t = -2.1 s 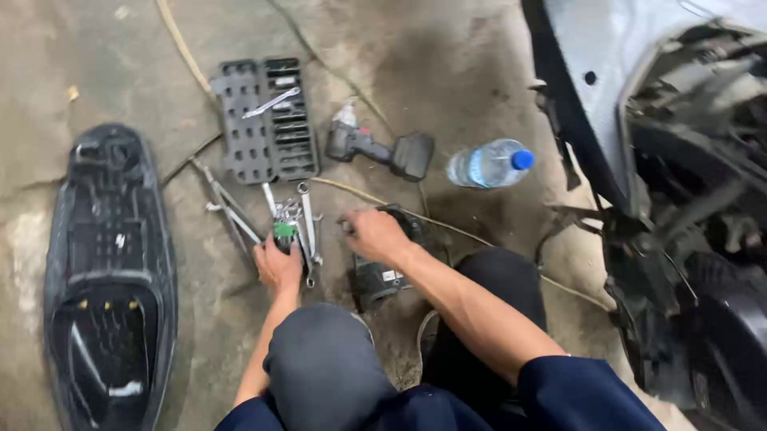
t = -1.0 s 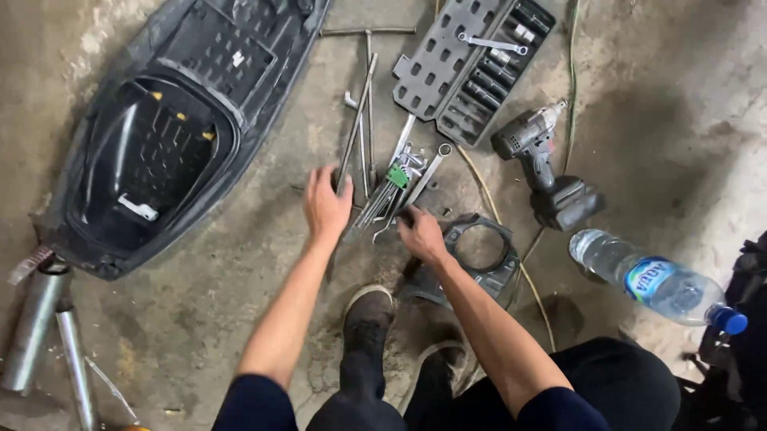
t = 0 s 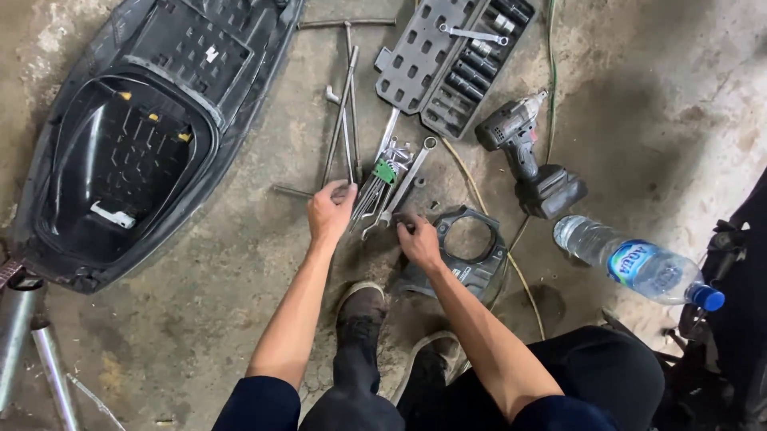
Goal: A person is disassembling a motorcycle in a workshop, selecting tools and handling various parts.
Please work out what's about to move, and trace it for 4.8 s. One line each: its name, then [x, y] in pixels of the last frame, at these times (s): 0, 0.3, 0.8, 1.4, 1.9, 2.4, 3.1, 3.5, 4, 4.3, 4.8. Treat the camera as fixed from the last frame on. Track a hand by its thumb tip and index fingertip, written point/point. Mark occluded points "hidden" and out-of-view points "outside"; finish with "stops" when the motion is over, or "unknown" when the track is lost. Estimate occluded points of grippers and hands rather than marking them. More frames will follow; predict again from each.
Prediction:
dark T-handle socket wrench: [354, 102] [354, 102] [354, 102] [352, 111] [365, 149] stops
slim T-handle socket wrench: [338, 120] [338, 120] [338, 120] [338, 120] [338, 120] [338, 120] [338, 120] [361, 146] [349, 161] [338, 179] [341, 176]
silver L-shaped socket wrench: [346, 141] [346, 141] [346, 141] [348, 142] [360, 176] [358, 184] [362, 187] [362, 201] stops
left hand: [355, 186]/[348, 183] [363, 182]/[347, 169] [362, 180]/[344, 157] [360, 186]/[346, 173] [368, 219]/[355, 204] [360, 220]/[352, 218] [362, 221]/[355, 221] [336, 213]/[328, 199] [339, 219]/[332, 211] [345, 240]/[328, 224] [368, 224]/[361, 202]

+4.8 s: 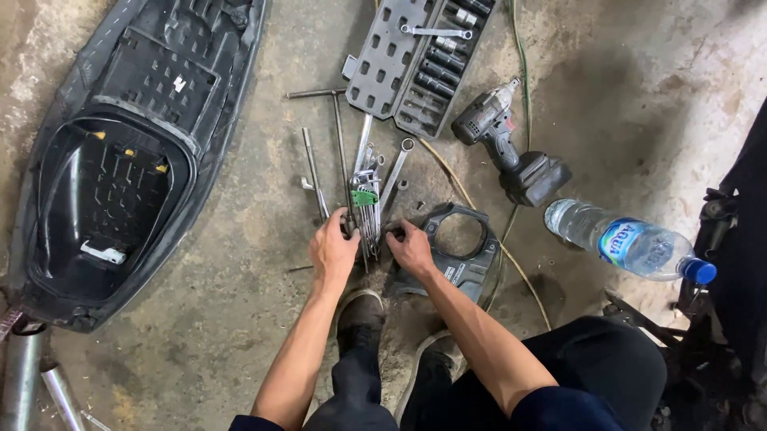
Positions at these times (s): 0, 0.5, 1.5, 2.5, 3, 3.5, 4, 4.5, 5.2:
dark T-handle socket wrench: [343, 162] [338, 160] [325, 199] [460, 200] [469, 205] [444, 219] [320, 187] [325, 172] [329, 171]
left hand: [355, 233]/[345, 212] [355, 231]/[346, 223] [362, 258]/[354, 277] [387, 252]/[379, 242] [383, 259]/[379, 242] [403, 265]/[391, 245] [327, 218]/[317, 210] [347, 224]/[330, 201] [380, 234]/[352, 198]
right hand: [388, 235]/[389, 230] [388, 235]/[388, 229] [384, 230]/[382, 226] [489, 185]/[483, 166] [517, 186]/[494, 155] [445, 196]/[431, 192] [381, 276]/[387, 264] [394, 264]/[395, 258] [389, 212]/[395, 209]

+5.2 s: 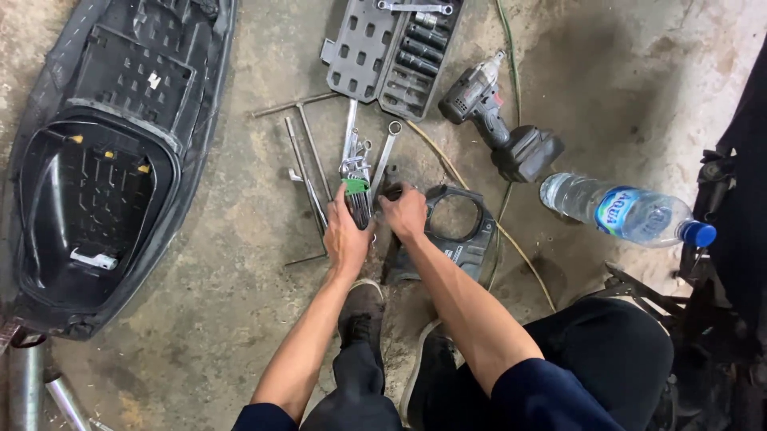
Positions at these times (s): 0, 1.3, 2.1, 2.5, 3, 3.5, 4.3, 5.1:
hex key set in green holder: [356, 190] [359, 190] [350, 225] [355, 207] [351, 205] stops
left hand: [374, 220]/[343, 185] [375, 220]/[343, 182] [365, 255]/[337, 233] [366, 241]/[352, 216] [379, 240]/[378, 218] [375, 235]/[374, 214] [378, 267]/[366, 247] outside
right hand: [382, 197]/[389, 194] [388, 217]/[400, 201] [386, 218]/[396, 208] [380, 238]/[390, 229] [386, 246]/[389, 240] [387, 242]/[391, 237] [408, 279]/[415, 273] outside

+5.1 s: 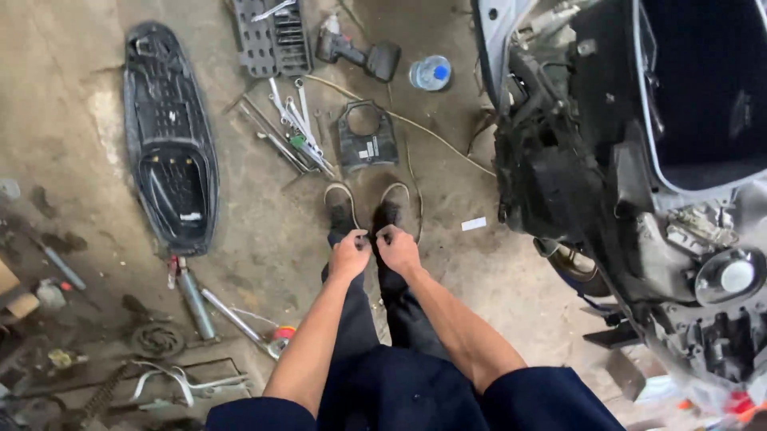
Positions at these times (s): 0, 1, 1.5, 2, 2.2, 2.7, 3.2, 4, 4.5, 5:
black motorcycle seat: [170, 141] [170, 141] [170, 141] [166, 143] [178, 142] [165, 150] [165, 212] [342, 328] [436, 386] [525, 416]
left hand: [367, 245]/[366, 234] [165, 276]/[172, 269] [125, 267]/[132, 257] [173, 241]/[171, 253] [184, 238]/[188, 242] [174, 252]/[168, 253] [175, 337]/[170, 339] [207, 358]/[205, 326] [357, 390]/[351, 350] [470, 423]/[461, 405]
right hand: [381, 241]/[378, 236] [172, 250]/[186, 239] [136, 223]/[140, 220] [156, 164]/[164, 150] [171, 160]/[163, 140] [159, 162]/[158, 144] [167, 213]/[175, 196] [340, 340]/[358, 337] [449, 408]/[457, 406] outside

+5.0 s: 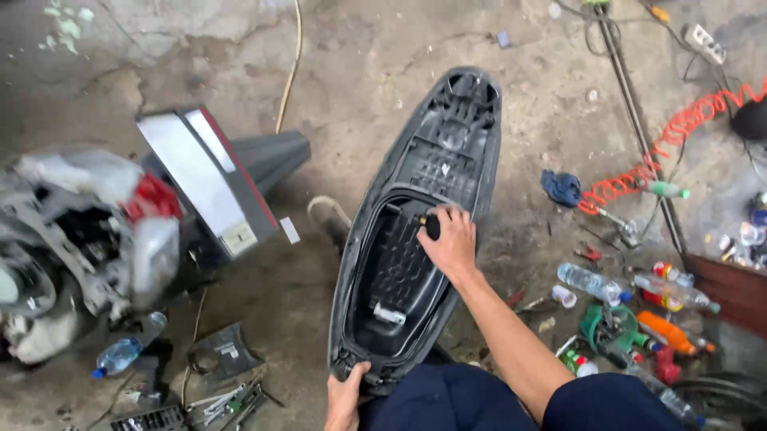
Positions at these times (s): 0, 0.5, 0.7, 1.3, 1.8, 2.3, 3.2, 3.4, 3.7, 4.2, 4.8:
black motorcycle seat: [416, 230] [335, 63] [291, 6] outside outside outside outside outside outside outside outside
left hand: [367, 363]/[361, 357] [341, 215]/[318, 261] [321, 155]/[316, 197] outside/[275, 54] outside outside/[165, 17] [178, 9]/[180, 43] [171, 5]/[172, 36] outside outside outside
right hand: [422, 230]/[430, 216] [333, 52]/[345, 44] outside outside outside outside outside outside outside outside outside

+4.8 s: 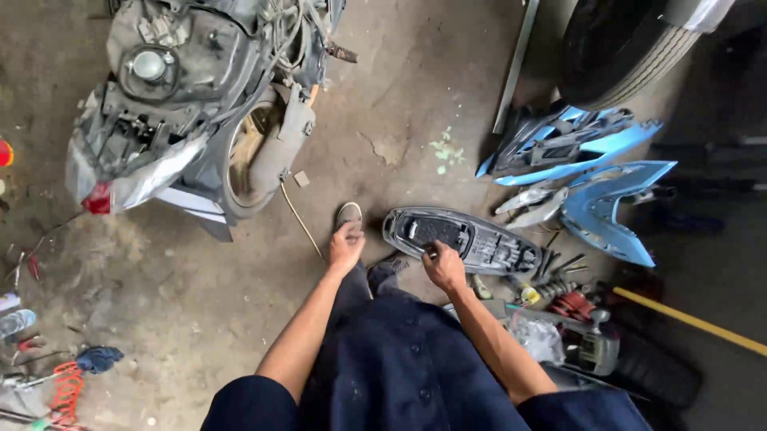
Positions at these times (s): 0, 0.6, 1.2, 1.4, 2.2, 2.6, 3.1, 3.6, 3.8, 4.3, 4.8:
left hand: [362, 238]/[361, 224] [402, 242]/[408, 228] [433, 109]/[442, 96] [429, 31]/[439, 18] outside outside outside outside outside outside outside
right hand: [423, 253]/[426, 249] [466, 246]/[465, 237] [494, 96]/[494, 89] [482, 16]/[486, 7] outside outside outside outside outside outside outside

